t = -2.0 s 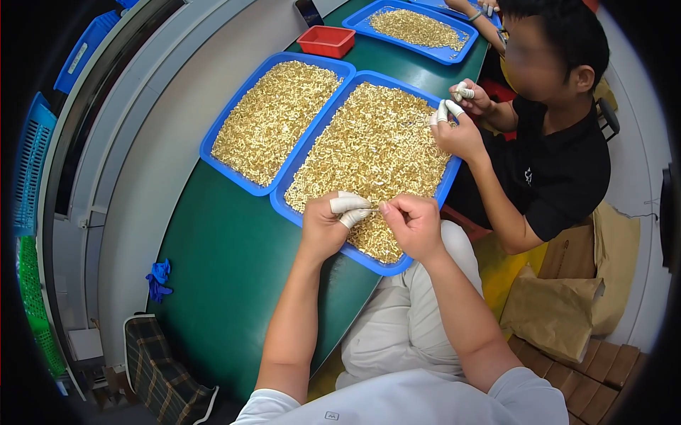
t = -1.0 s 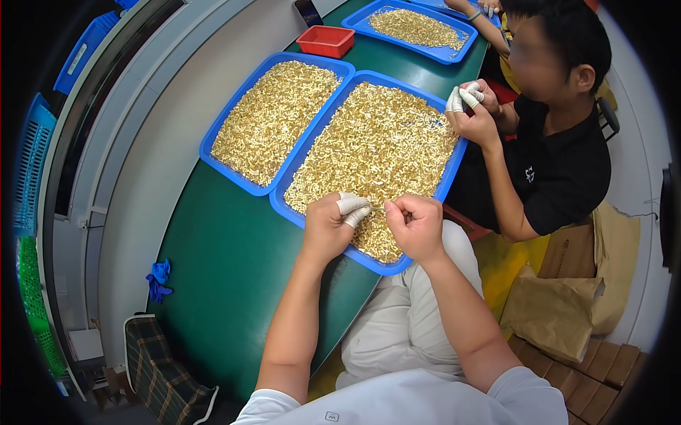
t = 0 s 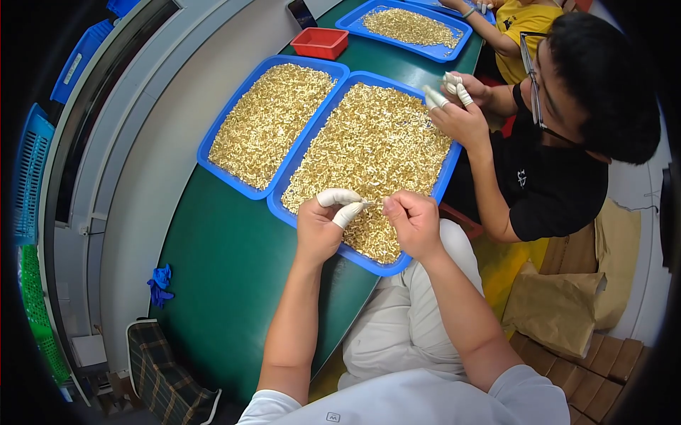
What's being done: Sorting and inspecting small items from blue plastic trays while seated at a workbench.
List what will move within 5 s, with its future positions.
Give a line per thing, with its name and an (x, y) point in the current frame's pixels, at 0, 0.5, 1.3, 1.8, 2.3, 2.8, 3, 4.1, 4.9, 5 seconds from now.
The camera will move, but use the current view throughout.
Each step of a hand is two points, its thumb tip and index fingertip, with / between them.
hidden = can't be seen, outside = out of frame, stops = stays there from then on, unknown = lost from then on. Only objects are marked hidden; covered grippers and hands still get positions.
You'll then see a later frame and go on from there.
thin metal rod: (375, 202) (382, 197) (373, 205) (373, 210) (377, 207) (381, 204) (382, 204) (322, 125) (424, 176) (421, 178)
left hand: (359, 204)/(358, 197) (363, 211)/(356, 197) (355, 208)/(353, 198) (363, 215)/(361, 207) (363, 210)/(361, 200) (365, 205)/(364, 199) (370, 205)/(368, 201) (364, 190)/(371, 194) (390, 224)/(393, 215) (377, 220)/(380, 211)
right hand: (387, 198)/(388, 211) (397, 191)/(393, 210) (389, 197)/(390, 214) (383, 202)/(386, 217) (390, 199)/(389, 214) (393, 197)/(392, 214) (394, 197)/(393, 213) (334, 114)/(344, 141) (442, 171)/(427, 189) (438, 172)/(423, 192)

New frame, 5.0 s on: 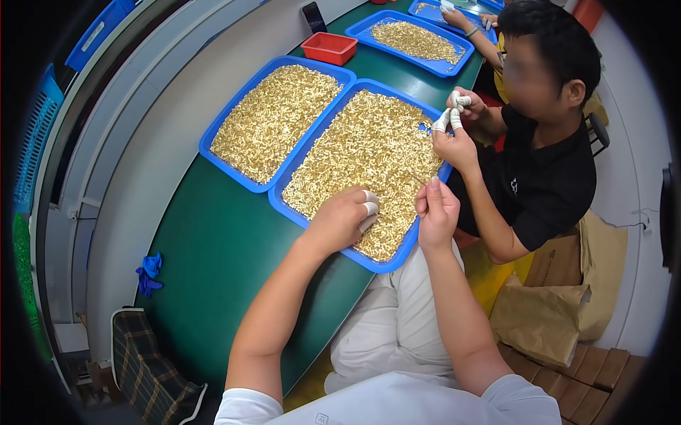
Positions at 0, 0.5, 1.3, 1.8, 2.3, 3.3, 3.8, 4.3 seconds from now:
thin metal rod: (419, 182) (388, 195) (377, 201) (378, 201) (377, 201) (378, 204) (377, 204) (371, 209)
left hand: (374, 220)/(378, 212) (361, 215)/(359, 195) (354, 202)/(354, 190) (360, 218)/(354, 203) (361, 205)/(358, 197) stops
right hand: (435, 177)/(420, 195) (403, 190)/(392, 209) (392, 198)/(387, 214) (393, 196)/(388, 213) (394, 196)/(389, 214) (394, 198)/(389, 216) (394, 198)/(389, 215) (382, 206)/(378, 213)

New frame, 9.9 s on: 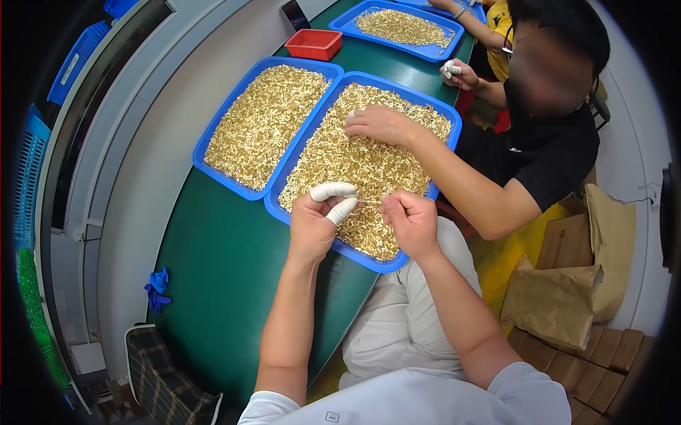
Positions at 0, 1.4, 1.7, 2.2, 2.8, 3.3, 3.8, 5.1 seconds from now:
thin metal rod: (369, 201) (255, 115) (299, 139) (393, 211) (405, 231) (371, 200) (370, 207) (363, 214)
left hand: (354, 201)/(352, 187) outside outside (349, 225)/(343, 215) (368, 213)/(369, 202) (352, 203)/(351, 194) (354, 206)/(354, 195) (348, 197)/(347, 194)
right hand: (385, 196)/(383, 211) (257, 96)/(279, 100) (306, 124)/(324, 145) (412, 208)/(413, 209) (423, 231)/(423, 230) (386, 199)/(381, 204) (382, 206)/(378, 210) (375, 211)/(377, 217)

